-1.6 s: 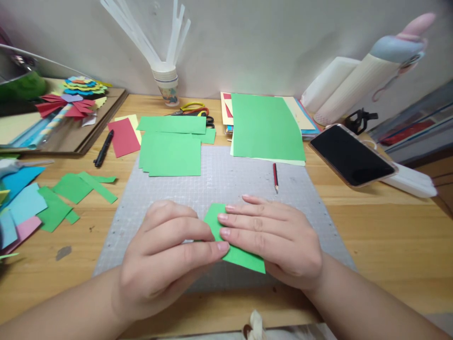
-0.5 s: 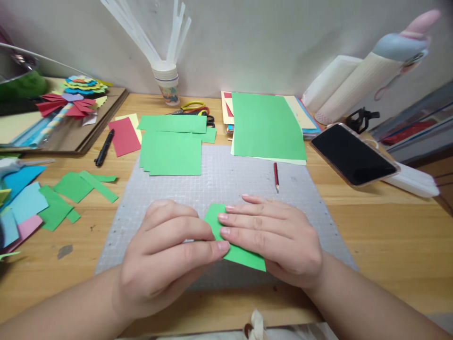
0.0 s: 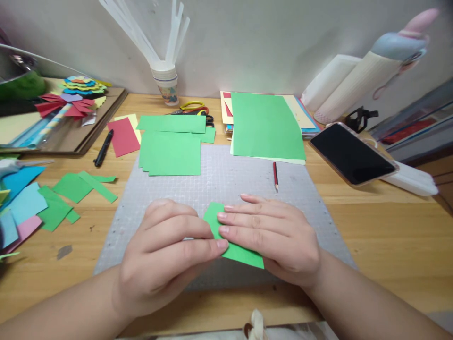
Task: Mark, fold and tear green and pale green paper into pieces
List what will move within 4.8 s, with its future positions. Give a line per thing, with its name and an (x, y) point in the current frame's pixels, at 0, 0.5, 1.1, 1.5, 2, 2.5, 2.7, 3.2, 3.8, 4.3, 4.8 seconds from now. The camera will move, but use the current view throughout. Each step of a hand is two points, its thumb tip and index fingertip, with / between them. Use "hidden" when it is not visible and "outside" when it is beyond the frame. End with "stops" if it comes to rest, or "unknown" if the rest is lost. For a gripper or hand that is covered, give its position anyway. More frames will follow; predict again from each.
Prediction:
small green paper piece: (232, 242) (226, 239) (225, 240) (228, 230) (227, 232) (235, 218) (235, 218) (236, 212) (225, 231) (227, 217) (224, 212)
left hand: (213, 248)/(224, 250) (222, 225)/(211, 235) (215, 223)/(195, 227) (209, 202)/(197, 207) (221, 219)/(197, 233) (222, 220)/(196, 237) (222, 218)/(197, 237) (219, 219)/(196, 237) (218, 217)/(212, 199) (213, 208)/(205, 214) (201, 202)/(208, 189)
right hand: (245, 241)/(220, 236) (223, 231)/(227, 241) (224, 229)/(236, 242) (226, 219)/(237, 231) (225, 217)/(237, 231) (234, 201)/(237, 210) (234, 201)/(235, 208) (237, 198)/(236, 203) (220, 221)/(247, 218) (239, 194)/(246, 194) (241, 195)/(238, 187)

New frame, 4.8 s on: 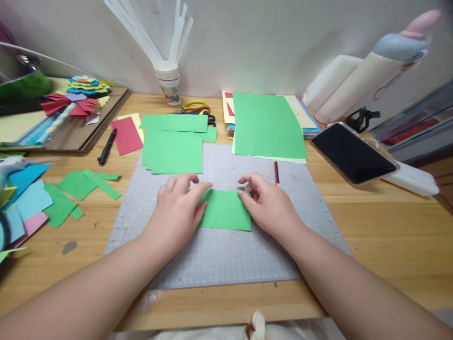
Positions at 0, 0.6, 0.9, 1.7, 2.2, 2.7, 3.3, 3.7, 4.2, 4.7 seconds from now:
small green paper piece: (225, 210) (228, 213) (227, 208) (221, 199) (221, 193) (225, 193) (251, 177) (239, 189) (231, 192) (234, 187)
left hand: (203, 200)/(210, 187) (200, 205)/(213, 191) (205, 200)/(207, 180) (213, 195)/(216, 188) (200, 183)/(194, 211) (200, 183)/(189, 216) (198, 182)/(180, 205) (218, 199)/(212, 206) (214, 204)/(197, 218) (173, 161)/(165, 152)
right hand: (242, 193)/(239, 185) (245, 195)/(239, 191) (241, 194)/(239, 185) (250, 181)/(249, 177) (245, 182)/(250, 202) (252, 178)/(254, 196) (267, 167)/(267, 188) (253, 174)/(248, 180) (245, 179)/(250, 187) (248, 175)/(254, 182)

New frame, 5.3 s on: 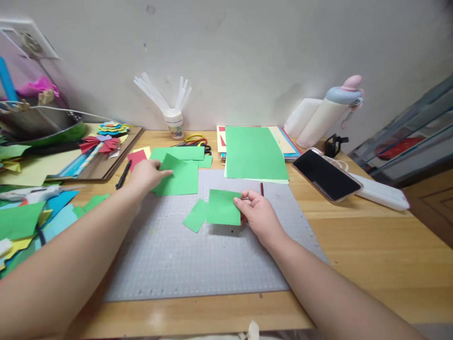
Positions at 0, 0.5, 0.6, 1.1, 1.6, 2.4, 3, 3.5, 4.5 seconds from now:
medium green paper squares: (178, 176) (170, 183) (202, 217) (214, 210) (233, 188) (236, 187) (228, 193) (215, 192) (186, 179)
left hand: (172, 172)/(162, 170) (166, 174)/(165, 184) (190, 201)/(190, 205) (205, 196)/(203, 201) (177, 169)/(177, 168) (193, 184)/(185, 178) (173, 167)/(177, 150) (185, 181)/(186, 170) (174, 180)/(187, 167)
right hand: (232, 198)/(239, 201) (233, 197)/(240, 201) (232, 198)/(239, 201) (235, 198)/(228, 194) (245, 188)/(248, 186) (249, 186)/(251, 184) (241, 190)/(243, 187) (228, 187)/(229, 182) (186, 167)/(188, 168)

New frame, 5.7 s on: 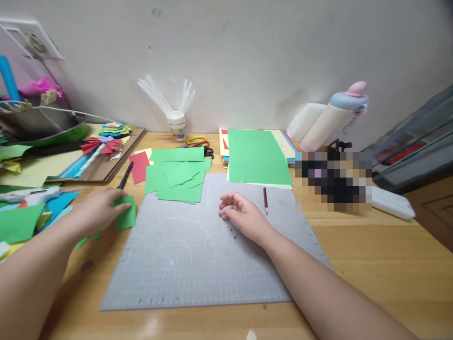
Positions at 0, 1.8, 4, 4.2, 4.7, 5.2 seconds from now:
long green paper strip: (178, 155) (186, 162) (165, 149) (159, 154) stops
red and black pencil: (265, 200) (265, 200) (265, 200) (266, 194) (266, 177) (287, 168)
right hand: (223, 211)/(221, 201) (223, 211)/(220, 205) (222, 210)/(217, 206) (250, 189)/(245, 185) (263, 185)/(262, 185) (291, 165)/(286, 169)

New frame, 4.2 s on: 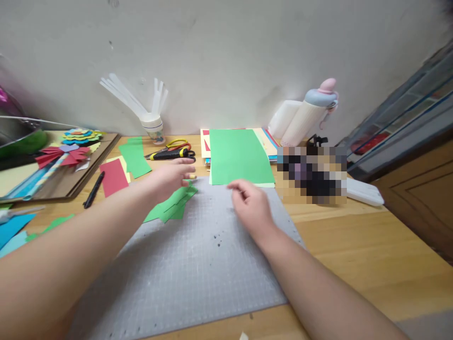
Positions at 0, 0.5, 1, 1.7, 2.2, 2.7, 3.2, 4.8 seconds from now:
large green paper sheet: (239, 157) (239, 157) (239, 157) (238, 158) (239, 156) (228, 188) (189, 282) hidden
red and black pencil: (249, 195) (249, 179) (268, 168) (251, 177) (260, 172) (285, 168) (253, 191) hidden
left hand: (194, 167)/(195, 162) (224, 185)/(218, 170) (214, 164)/(210, 163) unknown
right hand: (232, 194)/(226, 189) (245, 187)/(245, 187) (271, 165)/(267, 169) (249, 177)/(245, 179) (260, 169)/(254, 171) (290, 163)/(292, 163) (236, 196)/(248, 187) unknown

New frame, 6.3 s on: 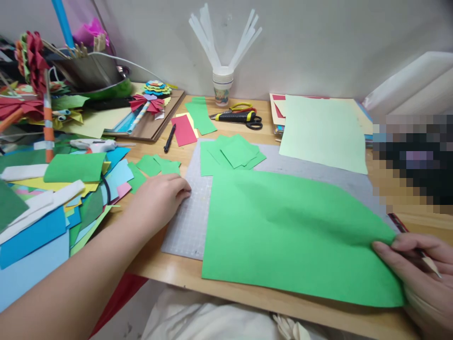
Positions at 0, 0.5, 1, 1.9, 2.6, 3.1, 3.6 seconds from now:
red and black pencil: (413, 244) (413, 244) (412, 243) (414, 243) (424, 246) stops
left hand: (187, 192)/(189, 195) (188, 195)/(187, 199) (185, 186)/(183, 193) (188, 209)/(189, 202) (187, 208)/(191, 200) (185, 196)/(185, 198) (192, 198)/(191, 205)
right hand: (367, 247)/(391, 247) (367, 248)/(388, 245) (365, 246)/(388, 246) (367, 247)/(392, 246) (378, 247)/(404, 247) (376, 247)/(403, 247) (375, 246)/(400, 246)

